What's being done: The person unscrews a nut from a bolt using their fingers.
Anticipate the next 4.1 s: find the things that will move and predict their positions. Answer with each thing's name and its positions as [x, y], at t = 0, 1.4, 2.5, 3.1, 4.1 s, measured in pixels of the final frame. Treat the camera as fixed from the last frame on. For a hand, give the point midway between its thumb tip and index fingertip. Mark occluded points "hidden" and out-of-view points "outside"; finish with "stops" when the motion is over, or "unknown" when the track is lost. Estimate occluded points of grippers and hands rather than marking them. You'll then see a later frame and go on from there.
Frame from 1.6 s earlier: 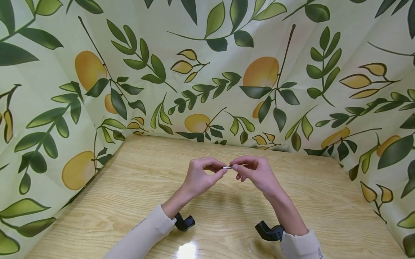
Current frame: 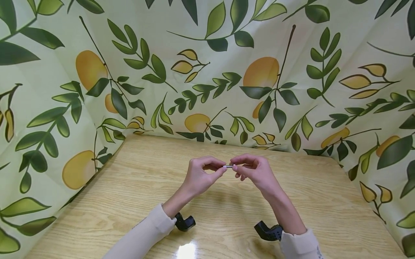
small silver bolt: [228, 167] [226, 164] [218, 163] [210, 166] [209, 166]
small silver nut: [233, 166] [240, 163] [248, 160] [247, 160] [229, 168]
left hand: [228, 169] [225, 166] [219, 164] [210, 167] [208, 167]
right hand: [234, 166] [241, 164] [249, 161] [249, 160] [231, 169]

